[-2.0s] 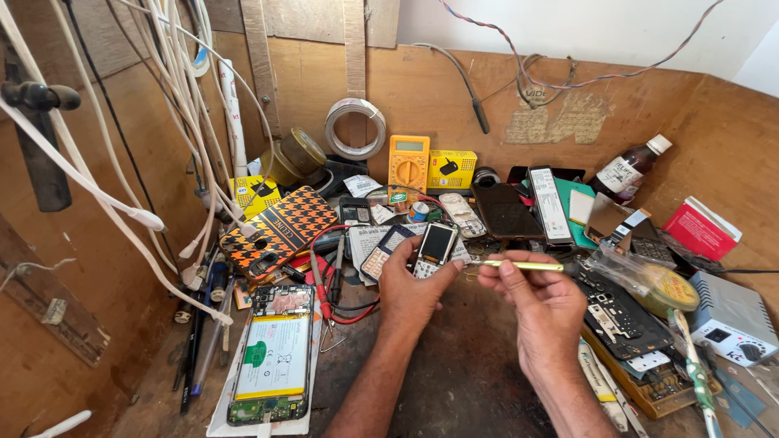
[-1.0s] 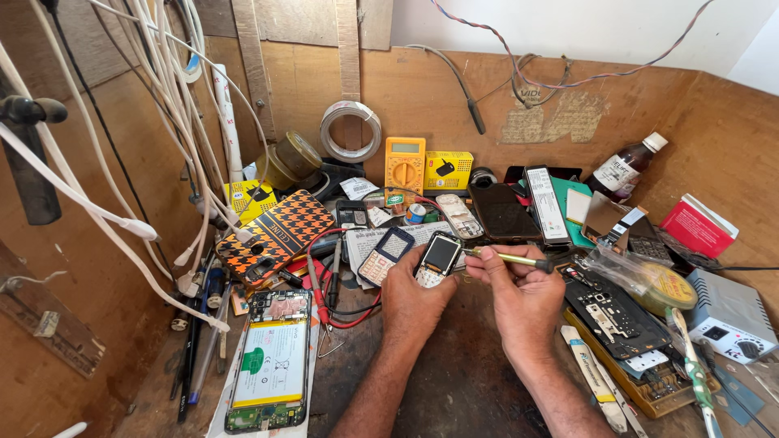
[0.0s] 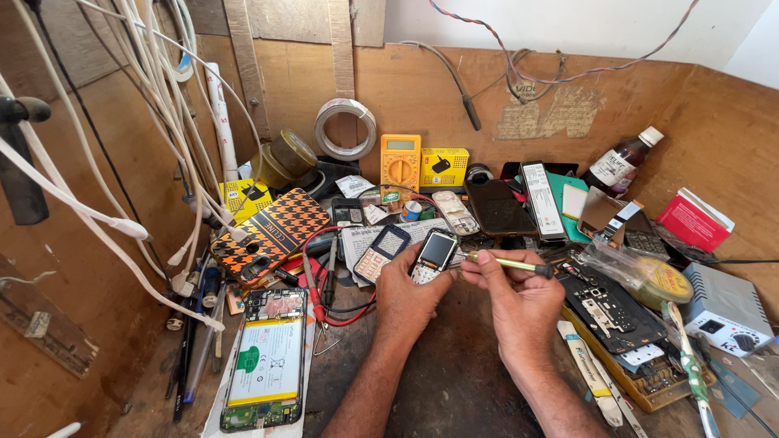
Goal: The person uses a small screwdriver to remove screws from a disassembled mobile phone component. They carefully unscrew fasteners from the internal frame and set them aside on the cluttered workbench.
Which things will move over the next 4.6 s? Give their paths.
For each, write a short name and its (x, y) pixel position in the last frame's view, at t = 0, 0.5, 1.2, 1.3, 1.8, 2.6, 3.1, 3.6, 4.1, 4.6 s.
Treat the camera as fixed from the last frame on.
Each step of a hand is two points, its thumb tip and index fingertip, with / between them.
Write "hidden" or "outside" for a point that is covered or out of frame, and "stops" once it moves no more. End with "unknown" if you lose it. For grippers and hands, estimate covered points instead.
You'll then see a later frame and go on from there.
small opened keypad phone with screen: (433, 258) (436, 258) (423, 252) stops
small yellow-green screwdriver: (509, 263) (508, 261) (509, 260) (508, 260) (490, 266) (480, 278) (480, 278) (504, 267) (512, 262) (513, 261)
left hand: (454, 272)/(434, 246) (455, 275)/(435, 250) (397, 241)/(432, 242) (400, 243)/(430, 241) (420, 249)/(432, 242) (425, 255)/(417, 236) (423, 255)/(415, 241) (417, 255)/(413, 239) (419, 258)/(419, 236) (421, 257)/(421, 241)
right hand: (485, 254)/(483, 254) (492, 253)/(487, 250) (495, 253)/(490, 251) (490, 255)/(484, 254) (469, 267)/(462, 263) (458, 278)/(459, 268) (455, 277)/(453, 267) (479, 265)/(472, 259) (495, 258)/(488, 254) (496, 257)/(491, 253)

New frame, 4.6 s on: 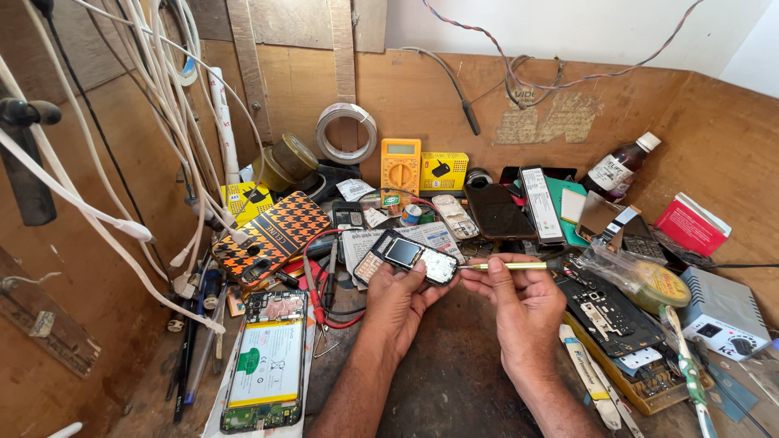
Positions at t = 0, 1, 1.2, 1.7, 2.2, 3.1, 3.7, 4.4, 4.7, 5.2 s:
small opened keypad phone with screen: (419, 258) (422, 259) (423, 259) (418, 254) (441, 259) (440, 279) (428, 262) (425, 258) stops
small yellow-green screwdriver: (514, 265) (513, 265) (509, 268) (535, 265) (496, 269) (519, 274) (497, 248) (487, 256) (494, 257) (494, 259)
left hand: (422, 261)/(422, 245) (424, 263)/(421, 246) (424, 263)/(421, 247) (420, 261)/(416, 247) (451, 273)/(441, 254) (447, 302)/(434, 252) (440, 278)/(417, 236) (436, 271)/(414, 230) stops
right hand: (496, 261)/(491, 257) (502, 260)/(494, 257) (505, 260)/(491, 263) (533, 254)/(517, 257) (479, 266)/(481, 283) (526, 250)/(499, 261) (477, 244)/(477, 247) (468, 251)/(471, 253) (483, 248)/(483, 251) (485, 249)/(482, 253)

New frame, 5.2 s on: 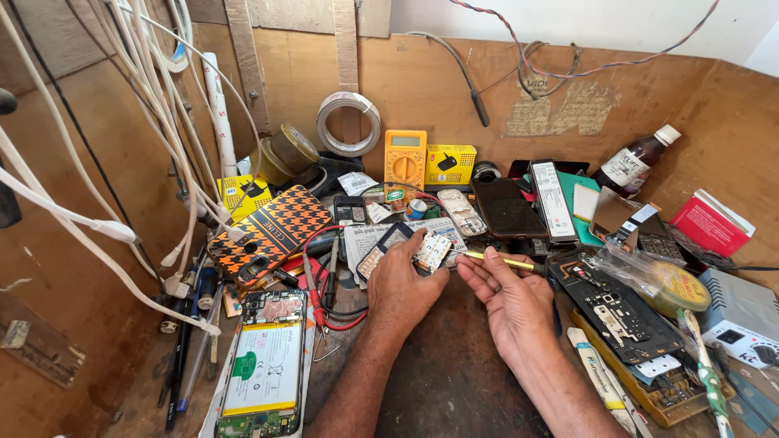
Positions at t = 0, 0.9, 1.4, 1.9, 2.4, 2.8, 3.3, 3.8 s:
small opened keypad phone with screen: (430, 255) (427, 255) (426, 256) (430, 255) (430, 254) (420, 247) (415, 256) (414, 257)
small yellow-green screwdriver: (503, 260) (487, 265) (485, 265) (488, 262) (489, 259) (498, 258) (484, 261) (473, 272)
left hand: (444, 272)/(418, 231) (437, 276)/(411, 229) (437, 274)/(409, 230) (441, 277)/(414, 231) (442, 274)/(409, 231) (447, 261)/(409, 228) (418, 232)/(403, 232) (420, 240)/(400, 232)
right hand: (493, 249)/(490, 253) (470, 262)/(473, 262) (465, 260)/(467, 259) (477, 256)/(471, 255) (480, 254)/(471, 255) (490, 249)/(481, 254) (466, 260)/(462, 261) (449, 274)/(454, 271)

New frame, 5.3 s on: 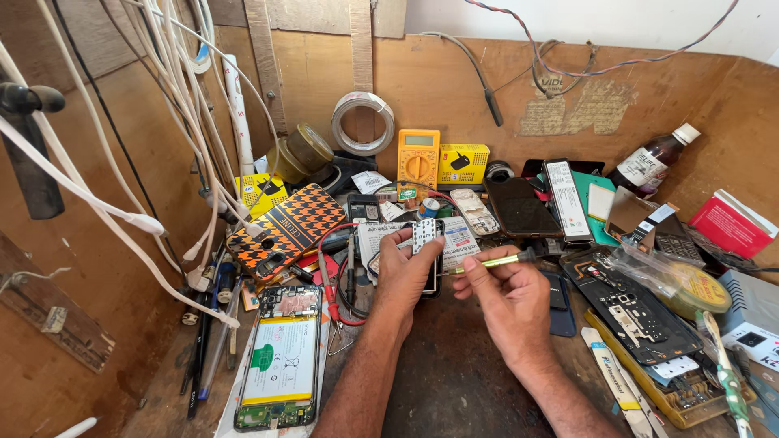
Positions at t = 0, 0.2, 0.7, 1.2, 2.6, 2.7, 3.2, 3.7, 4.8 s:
small yellow-green screwdriver: (488, 264) (486, 265) (486, 262) (485, 264) (480, 267) (482, 265) (482, 265) (484, 265) (502, 273)
right hand: (470, 262)/(468, 265) (464, 264)/(462, 266) (467, 262)/(463, 263) (465, 266)/(464, 263) (464, 268)/(465, 269) (466, 264)/(467, 269) (465, 264)/(464, 270) (472, 261)/(469, 268) (500, 247)/(483, 269)

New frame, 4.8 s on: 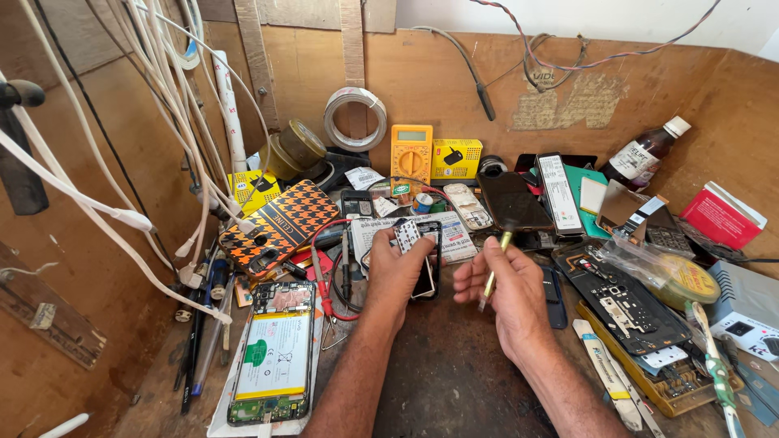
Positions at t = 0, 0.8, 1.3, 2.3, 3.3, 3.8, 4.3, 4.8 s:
small opened keypad phone with screen: (419, 255) (434, 246) (458, 259) (443, 274) stops
small yellow-green screwdriver: (494, 268) (495, 263) (514, 253) (498, 271) (487, 265) stops
left hand: (430, 236)/(406, 226) (433, 226)/(410, 217) (472, 285)/(456, 231) (457, 289)/(443, 254) (451, 306)/(429, 262) (441, 307)/(425, 264) (433, 294)/(421, 245) (435, 295)/(426, 258)
right hand: (493, 242)/(476, 263) (476, 253)/(466, 267) (498, 251)/(487, 261) (472, 290)/(484, 285) (462, 273)/(474, 270) (465, 275)/(475, 274) stops

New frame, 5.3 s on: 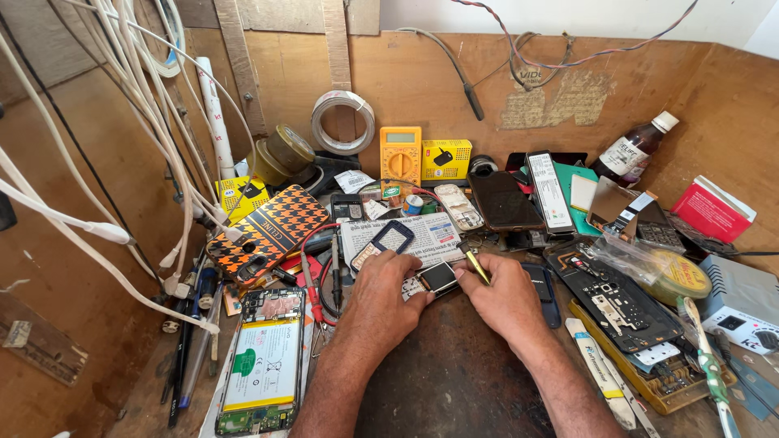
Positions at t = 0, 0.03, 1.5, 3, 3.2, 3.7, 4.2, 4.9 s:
small yellow-green screwdriver: (478, 268) (478, 268) (477, 264) (458, 251) (457, 252) (460, 251) stops
right hand: (459, 274)/(462, 272) (459, 272)/(460, 271) (461, 269)/(466, 265) (445, 263)/(450, 257) stops

